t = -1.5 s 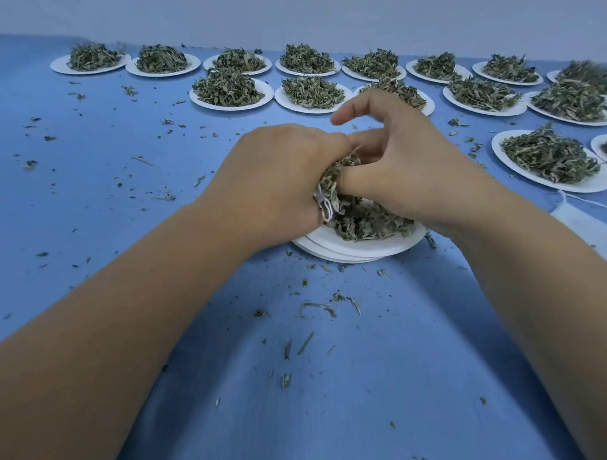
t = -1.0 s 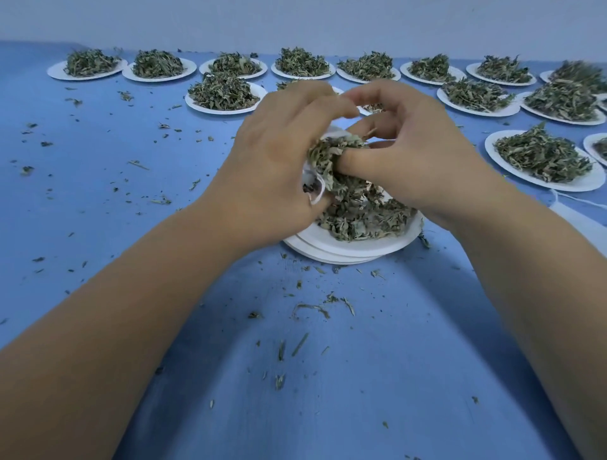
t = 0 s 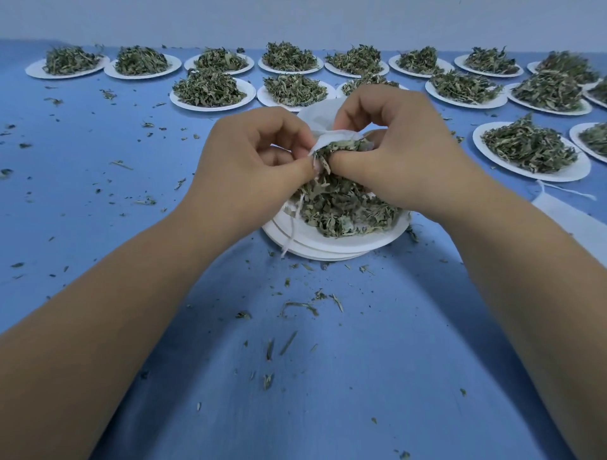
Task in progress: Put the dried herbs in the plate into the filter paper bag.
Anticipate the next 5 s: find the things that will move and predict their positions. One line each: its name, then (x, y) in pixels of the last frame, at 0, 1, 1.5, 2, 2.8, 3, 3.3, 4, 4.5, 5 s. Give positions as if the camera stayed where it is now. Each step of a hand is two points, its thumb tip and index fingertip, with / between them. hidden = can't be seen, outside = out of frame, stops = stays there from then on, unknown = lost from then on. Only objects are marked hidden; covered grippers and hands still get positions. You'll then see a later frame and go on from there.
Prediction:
white drawstring filter paper bag: (325, 127) (305, 134) (313, 136) (312, 140) (291, 114) (304, 126) (298, 139) (284, 132) (275, 125) (275, 120)
bunch of dried herbs: (343, 197) (330, 195) (330, 196) (326, 204) (333, 211) (329, 209) (323, 203) (306, 184) (308, 193) (319, 194)
left hand: (318, 166)/(312, 151) (289, 146)/(291, 140) (287, 158)/(296, 138) (297, 149)/(298, 152) (305, 160)/(303, 166) (302, 153)/(298, 161) (280, 133)/(279, 142) (263, 114)/(266, 123) (248, 110)/(253, 119) (249, 100)/(250, 111)
right hand: (334, 157)/(339, 143) (330, 145)/(313, 142) (317, 160)/(323, 141) (311, 168)/(323, 160) (327, 157)/(333, 147) (324, 149)/(331, 142) (303, 147)/(316, 118) (276, 201)/(307, 204) (314, 184)/(320, 193) (317, 144)/(327, 153)

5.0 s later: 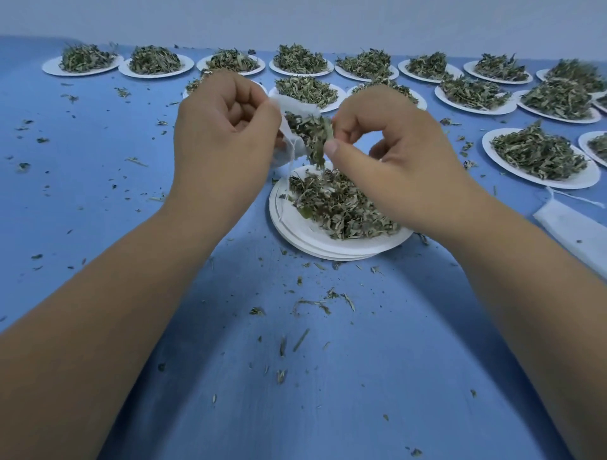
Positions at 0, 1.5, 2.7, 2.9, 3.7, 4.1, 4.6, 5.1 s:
white drawstring filter paper bag: (292, 121) (296, 163) (328, 147) (331, 143) (330, 148) (333, 144) (326, 154) (307, 146)
bunch of dried herbs: (334, 194) (326, 203) (326, 209) (331, 209) stops
left hand: (267, 101)/(268, 112) (291, 125)/(291, 131) (309, 143)/(314, 161) (319, 144)/(326, 158) (315, 142)/(325, 155) (315, 136)/(320, 149) (312, 134)/(317, 145) (308, 177)/(315, 84)
right hand: (333, 146)/(342, 155) (318, 173)/(307, 141) (315, 143)/(315, 119) (324, 144)/(319, 124) (331, 149)/(326, 119) (349, 127)/(344, 112) (343, 140)/(331, 117) (335, 130)/(315, 95)

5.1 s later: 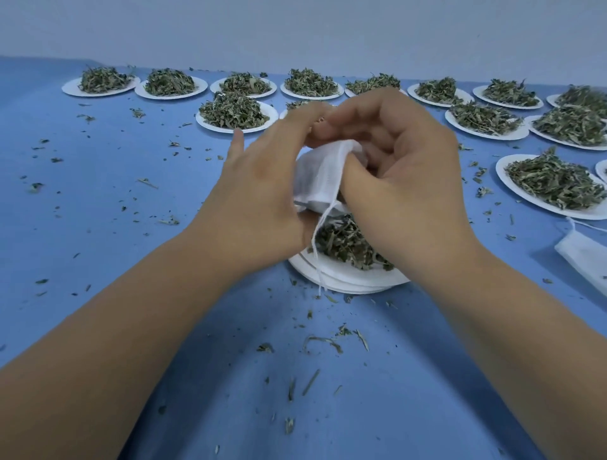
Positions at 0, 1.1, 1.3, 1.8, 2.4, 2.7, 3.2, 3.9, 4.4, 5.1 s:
white drawstring filter paper bag: (321, 175) (230, 110) (233, 154) (234, 163) (233, 171) (240, 169) (278, 154) (288, 161) (305, 185) (311, 192)
bunch of dried herbs: (346, 243) (319, 220) (326, 215) (331, 221) (316, 219) (324, 222) (313, 229) (368, 177) (349, 178) (354, 193)
left hand: (320, 206)/(330, 114) (272, 121)/(253, 114) (262, 129)/(241, 115) (238, 182)/(245, 117) (132, 48)/(214, 90) (278, 167)/(256, 137) (275, 184)/(267, 153) (265, 179)/(269, 155) (264, 190)/(281, 167) (277, 200)/(284, 187)
right hand: (351, 161)/(332, 127) (304, 240)/(299, 192) (310, 225)/(297, 200) (320, 226)/(300, 218) (295, 235)/(290, 189) (309, 234)/(298, 200) (291, 243)/(284, 209) (333, 179)/(336, 188) (315, 189)/(336, 177) (315, 187)/(312, 194)

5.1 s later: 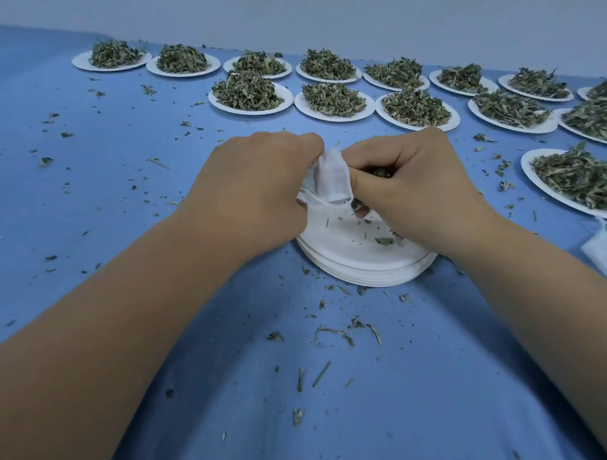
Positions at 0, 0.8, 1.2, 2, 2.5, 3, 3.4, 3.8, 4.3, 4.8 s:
white drawstring filter paper bag: (328, 178) (318, 194) (321, 192) (322, 177) (316, 178) (328, 188) (339, 176) (357, 132) (361, 146) (364, 151)
bunch of dried herbs: (376, 180) (370, 211) (359, 196) (350, 169) (325, 178) (334, 189) (343, 191) (364, 170) (360, 177) (360, 179)
left hand: (292, 185)/(300, 171) (270, 184)/(296, 170) (278, 183)/(297, 170) (330, 184)/(325, 160) (327, 183)/(318, 163) (325, 194)/(343, 177) (359, 197)/(368, 125) (360, 159)/(346, 140) (346, 175)/(344, 154) (345, 172)/(339, 162)
right hand: (333, 173)/(330, 180) (371, 243)/(351, 193) (348, 213)/(343, 187) (341, 178)/(347, 164) (335, 197)/(326, 170) (334, 194)/(355, 155) (341, 196)/(331, 174) (359, 160)/(376, 142) (362, 162)/(377, 141) (360, 163)/(373, 153)

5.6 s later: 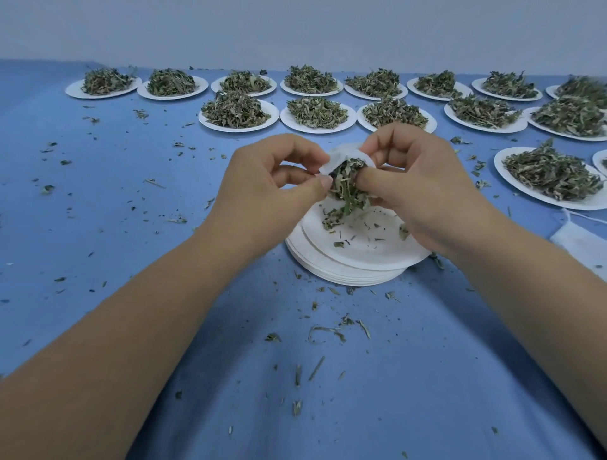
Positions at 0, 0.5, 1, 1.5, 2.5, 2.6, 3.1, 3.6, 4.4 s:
white drawstring filter paper bag: (346, 158) (345, 165) (342, 172) (357, 176) (348, 177) (338, 180) (304, 163) (307, 161) (341, 176)
bunch of dried herbs: (348, 185) (345, 192) (343, 189) (366, 191) (339, 221) (336, 214) (309, 161) (310, 160) (349, 186)
left hand: (329, 184)/(327, 163) (326, 175)/(329, 170) (320, 171)/(325, 172) (345, 188)/(341, 198) (337, 181)/(341, 186) (331, 173)/(334, 178) (283, 140)/(289, 147) (284, 142)/(291, 149) (330, 168)/(338, 176)
right hand: (346, 172)/(357, 160) (341, 179)/(352, 162) (330, 184)/(343, 171) (356, 182)/(365, 175) (338, 184)/(348, 164) (333, 184)/(346, 165) (325, 236)/(344, 231) (335, 234)/(321, 226) (361, 179)/(340, 176)

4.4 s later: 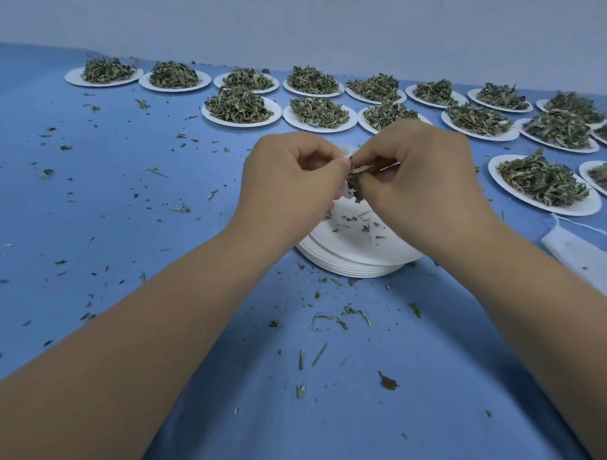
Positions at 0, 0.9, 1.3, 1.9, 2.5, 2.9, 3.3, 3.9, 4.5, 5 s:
white drawstring filter paper bag: (347, 171) (326, 178) (348, 181) (299, 149) (283, 143) (338, 165) (330, 165) (351, 175) (347, 178) (340, 178)
bunch of dried herbs: (355, 180) (333, 160) (356, 176) (309, 130) (293, 119) (341, 157) (335, 149) (355, 173) (349, 177) (342, 177)
left hand: (337, 162)/(345, 170) (323, 161)/(324, 164) (341, 177)/(342, 182) (283, 125)/(284, 130) (266, 113)/(274, 116) (321, 145)/(326, 150) (326, 152)/(327, 158) (339, 167)/(341, 170) (336, 170)/(339, 171) (330, 173)/(331, 173)
right hand: (366, 174)/(346, 171) (333, 170)/(328, 167) (337, 185)/(348, 157) (349, 151)/(353, 145) (329, 222)/(318, 222) (352, 143)/(344, 129) (345, 166)/(331, 168) (393, 183)/(390, 180) (374, 222)/(369, 221) (342, 232)/(325, 215)

